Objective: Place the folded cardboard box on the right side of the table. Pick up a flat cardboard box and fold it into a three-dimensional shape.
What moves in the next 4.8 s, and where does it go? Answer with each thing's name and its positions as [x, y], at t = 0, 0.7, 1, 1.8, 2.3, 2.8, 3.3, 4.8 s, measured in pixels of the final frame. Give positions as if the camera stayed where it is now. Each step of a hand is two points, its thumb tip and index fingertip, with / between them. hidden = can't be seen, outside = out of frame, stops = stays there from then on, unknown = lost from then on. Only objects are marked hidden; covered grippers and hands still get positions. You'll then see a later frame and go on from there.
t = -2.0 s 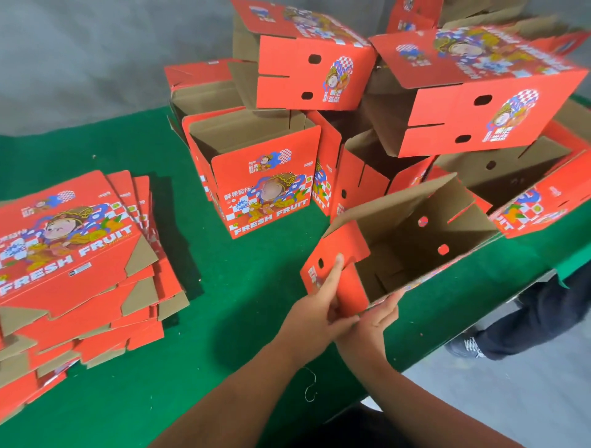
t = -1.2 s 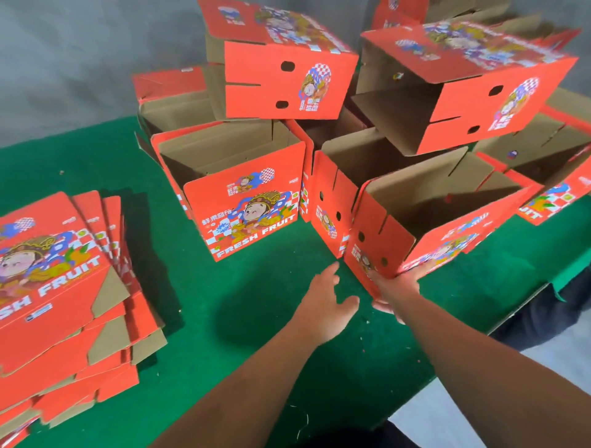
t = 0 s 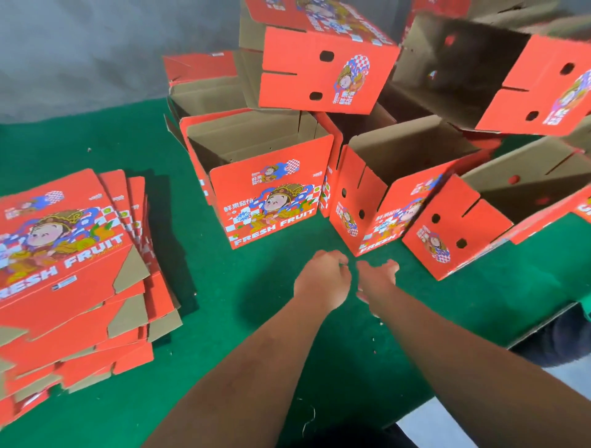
red fresh fruit cardboard box: [51, 249] [51, 249] [37, 270] [49, 266] [143, 236] [166, 244] [181, 266] [295, 257]
left hand: [342, 266]/[346, 260] [119, 302]/[104, 291] [123, 324]/[118, 297] [96, 335]/[85, 312] [77, 364]/[18, 355] outside/[46, 406] outside [219, 263]/[185, 230]
right hand: [360, 265]/[380, 262] [152, 297]/[152, 284] [136, 266]/[152, 267] [159, 262]/[149, 259] [252, 240]/[238, 237] [268, 232]/[255, 235] [331, 199]/[332, 226] [362, 232]/[403, 180]

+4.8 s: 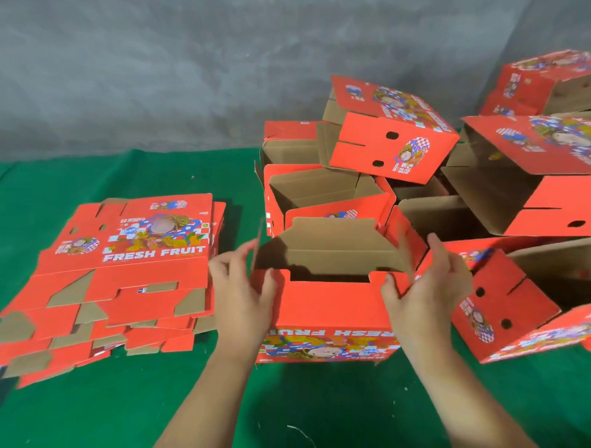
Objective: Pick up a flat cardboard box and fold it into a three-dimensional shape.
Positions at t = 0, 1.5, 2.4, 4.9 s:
red fresh fruit cardboard box: [331, 297] [320, 297] [326, 315] [474, 317]
left hand: [268, 273]/[252, 241] [299, 257]/[286, 246] [276, 267]/[267, 258] [409, 369]/[396, 363]
right hand: [392, 278]/[434, 238] [376, 261]/[384, 235] [369, 272]/[388, 260] [414, 364]/[437, 376]

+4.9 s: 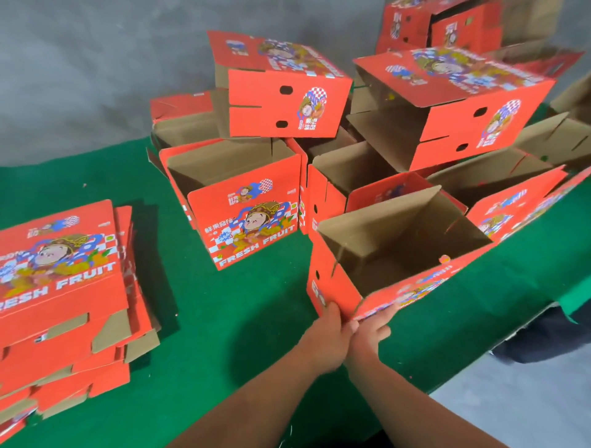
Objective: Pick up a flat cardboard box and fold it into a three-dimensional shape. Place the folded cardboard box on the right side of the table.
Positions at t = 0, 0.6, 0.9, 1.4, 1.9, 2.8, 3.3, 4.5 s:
red fresh fruit cardboard box: [397, 254] [447, 223] [366, 273] stops
red fresh fruit cardboard box: [51, 272] [51, 272] [51, 272] [51, 272] outside [28, 290] [36, 319] [108, 297]
left hand: [354, 320]/[343, 318] [299, 336]/[301, 327] [296, 324]/[299, 322] [196, 318]/[200, 303] [122, 317]/[120, 298] [154, 292]/[160, 300] [101, 339]/[89, 307] outside/[7, 347]
right hand: [360, 311]/[382, 315] [396, 294]/[398, 295] [325, 318]/[325, 321] [242, 302]/[239, 305] [206, 312]/[188, 311] [182, 323]/[173, 283] [185, 279]/[199, 282] [215, 228]/[207, 232]

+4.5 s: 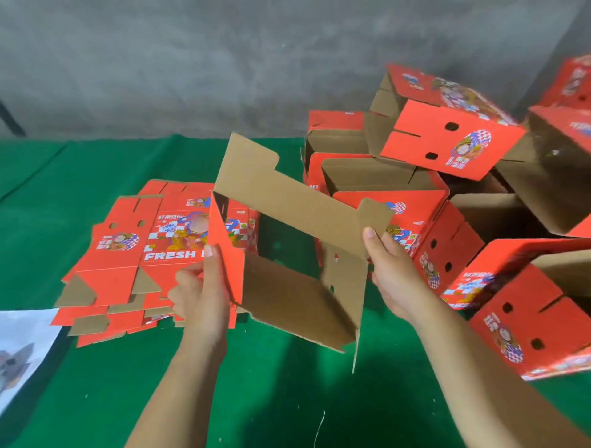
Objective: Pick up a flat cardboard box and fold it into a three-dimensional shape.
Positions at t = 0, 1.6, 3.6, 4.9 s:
red fresh fruit cardboard box: [291, 254] [379, 269] [391, 293] [384, 267]
left hand: [203, 247]/[205, 263] [306, 259]/[306, 240] [291, 283]/[308, 289] [272, 252]/[266, 236]
right hand: [365, 229]/[353, 231] [352, 260]/[381, 208] [394, 282]/[417, 228] [427, 261]/[445, 239]

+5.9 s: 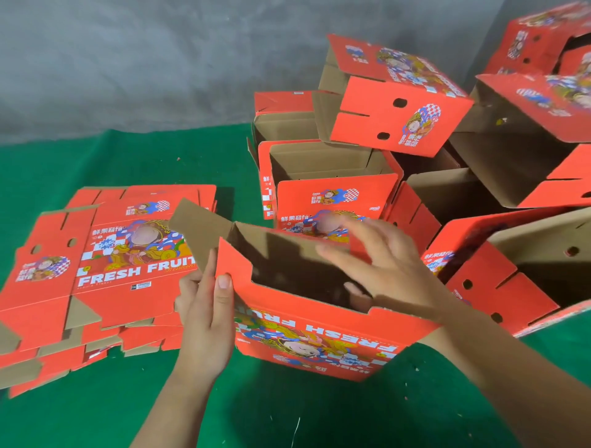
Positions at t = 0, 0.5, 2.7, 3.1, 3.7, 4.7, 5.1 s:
red fresh fruit cardboard box: [309, 305] [316, 307] [323, 305] [324, 304] [326, 299] [321, 303] [317, 311]
left hand: [220, 280]/[217, 248] [217, 288]/[219, 265] [243, 266]/[225, 244] [242, 277]/[222, 249] [252, 267]/[226, 243] [240, 292]/[250, 261] [263, 286]/[266, 285]
right hand: [355, 278]/[324, 249] [374, 268]/[375, 207] [396, 222]/[390, 193] unknown

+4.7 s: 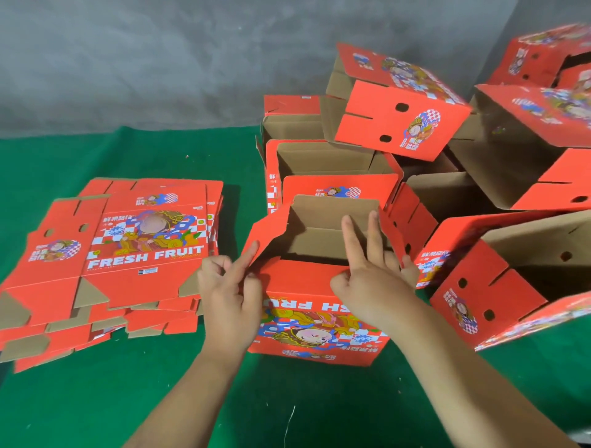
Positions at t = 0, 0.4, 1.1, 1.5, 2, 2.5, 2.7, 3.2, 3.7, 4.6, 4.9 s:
red fresh fruit cardboard box: [321, 286] [317, 295] [316, 292] [312, 295] [308, 293] [307, 301] [312, 304] stops
left hand: [246, 273]/[256, 245] [268, 266]/[270, 268] [281, 222]/[280, 210] [269, 263]/[248, 225] [260, 260]/[244, 225] [265, 259]/[258, 223] [250, 255]/[260, 233] [248, 246]/[260, 242] [237, 247]/[252, 239] [248, 247]/[259, 234] [246, 245]/[252, 236]
right hand: [346, 277]/[351, 214] [342, 279]/[335, 265] [354, 272]/[369, 247] [357, 277]/[381, 226] [336, 272]/[366, 211] [330, 282]/[368, 214] [334, 282]/[337, 252] [339, 280]/[333, 281] [351, 280]/[345, 282] [315, 283]/[330, 278] [323, 264]/[342, 286]

